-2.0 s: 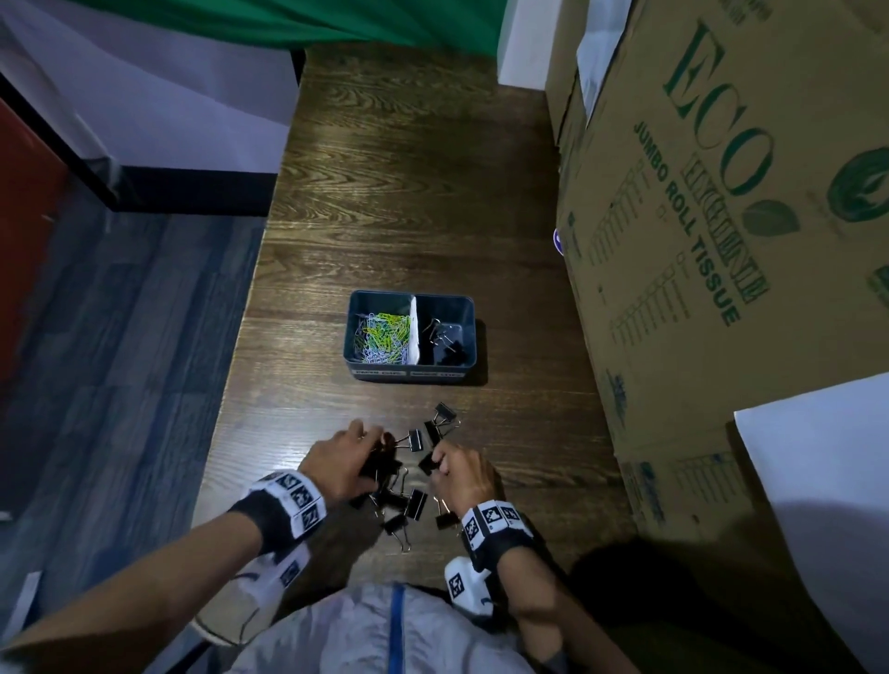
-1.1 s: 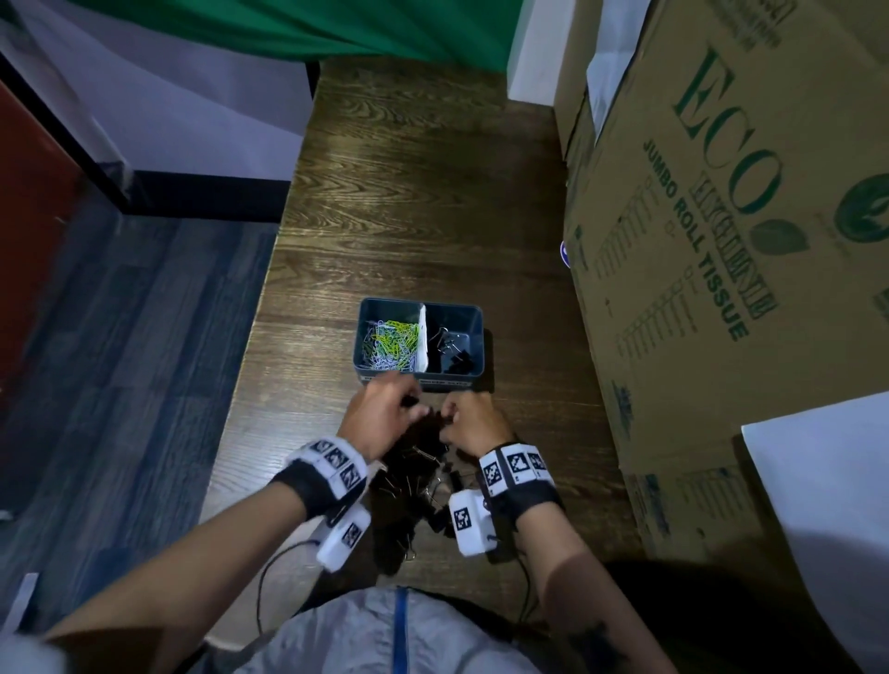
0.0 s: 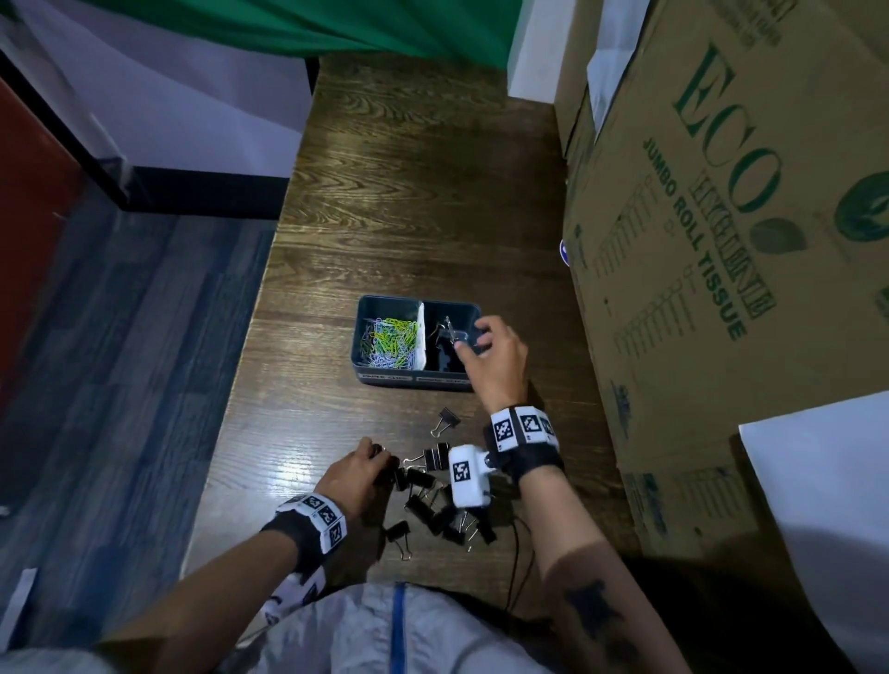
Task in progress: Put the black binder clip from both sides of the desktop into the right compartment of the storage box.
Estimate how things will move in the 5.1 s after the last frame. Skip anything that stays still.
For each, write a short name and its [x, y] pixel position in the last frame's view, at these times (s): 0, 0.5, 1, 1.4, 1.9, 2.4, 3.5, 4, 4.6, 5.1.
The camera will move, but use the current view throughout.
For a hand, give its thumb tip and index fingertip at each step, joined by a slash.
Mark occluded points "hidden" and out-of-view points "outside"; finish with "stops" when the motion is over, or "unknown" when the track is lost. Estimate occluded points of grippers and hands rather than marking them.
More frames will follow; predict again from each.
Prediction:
black binder clip: [390, 470] [393, 473] [447, 350] hidden hidden hidden hidden hidden hidden hidden
black binder clip: [447, 418] [444, 423] [452, 460] [464, 406] hidden hidden hidden hidden hidden hidden
black binder clip: hidden hidden hidden hidden hidden [403, 467] [450, 343] hidden hidden hidden
black binder clip: hidden hidden hidden hidden hidden hidden [477, 473] [478, 354] hidden hidden
left hand: [372, 488]/[387, 455] [382, 486]/[385, 471] [446, 362]/[450, 352] [417, 427]/[425, 417] [405, 547]/[407, 457] [399, 510]/[418, 454] [450, 344]/[451, 341] [407, 488]/[403, 418] [426, 495]/[439, 438] [403, 471]/[429, 444]
right hand: [459, 344]/[472, 329] [441, 478]/[428, 427] [448, 475]/[445, 461] [449, 421]/[454, 406] [451, 493]/[460, 422] [463, 504]/[435, 453] [475, 481]/[471, 473] [466, 369]/[475, 342] [471, 509]/[454, 445] [458, 488]/[449, 458]

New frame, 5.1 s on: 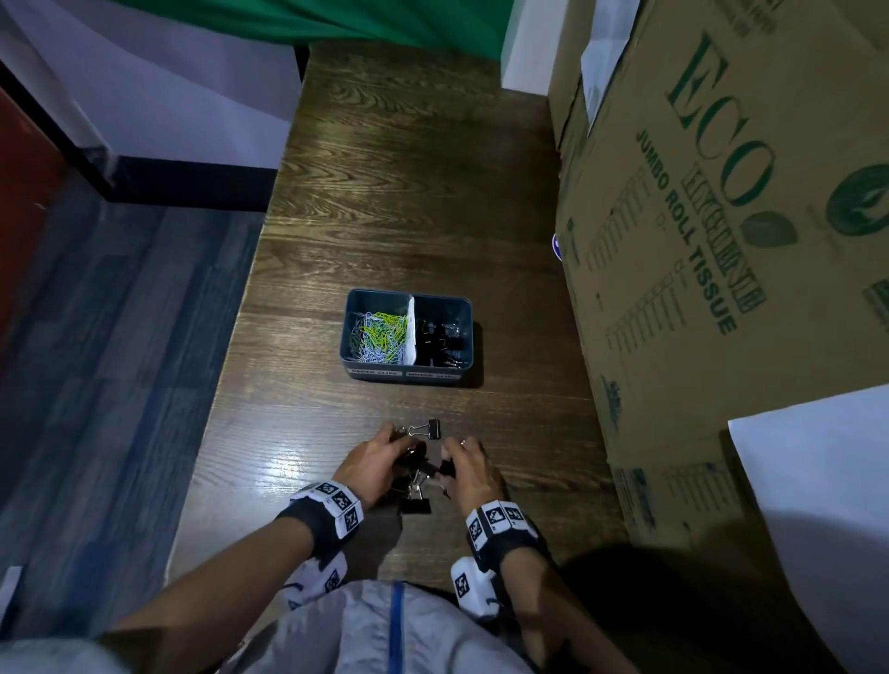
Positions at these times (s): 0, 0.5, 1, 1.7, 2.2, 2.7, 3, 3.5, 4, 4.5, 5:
black binder clip: [413, 453] [441, 327] hidden hidden hidden hidden hidden hidden hidden hidden hidden
black binder clip: [444, 468] [464, 424] hidden hidden hidden hidden hidden hidden hidden hidden hidden
black binder clip: hidden hidden [442, 457] [461, 455] [474, 454] [476, 343] hidden hidden hidden hidden hidden
black binder clip: hidden hidden [420, 446] [420, 461] [420, 452] [420, 453] [419, 453] [416, 465] [408, 454] [439, 324] hidden
black binder clip: hidden [453, 484] [453, 484] [453, 484] [453, 484] [453, 484] [453, 484] [437, 468] [447, 467] [468, 439] hidden
black binder clip: [432, 428] [432, 428] [432, 428] [434, 437] [444, 459] stops
left hand: [392, 467]/[419, 440] [450, 342]/[437, 315] [395, 503]/[400, 412] [386, 475]/[411, 442] [403, 442]/[408, 442] [417, 392]/[423, 389] [403, 508]/[413, 425] [403, 500]/[414, 456] [402, 463]/[402, 444] [447, 330]/[436, 312] [410, 483]/[423, 450]
right hand: [448, 483]/[439, 453] [459, 434]/[455, 419] [446, 442]/[436, 387] [447, 485]/[430, 445] [459, 476]/[466, 454] [449, 353]/[470, 333] [444, 419]/[454, 391] [452, 475]/[426, 431] [449, 478]/[445, 459] [470, 447]/[466, 436] [456, 411]/[442, 376]

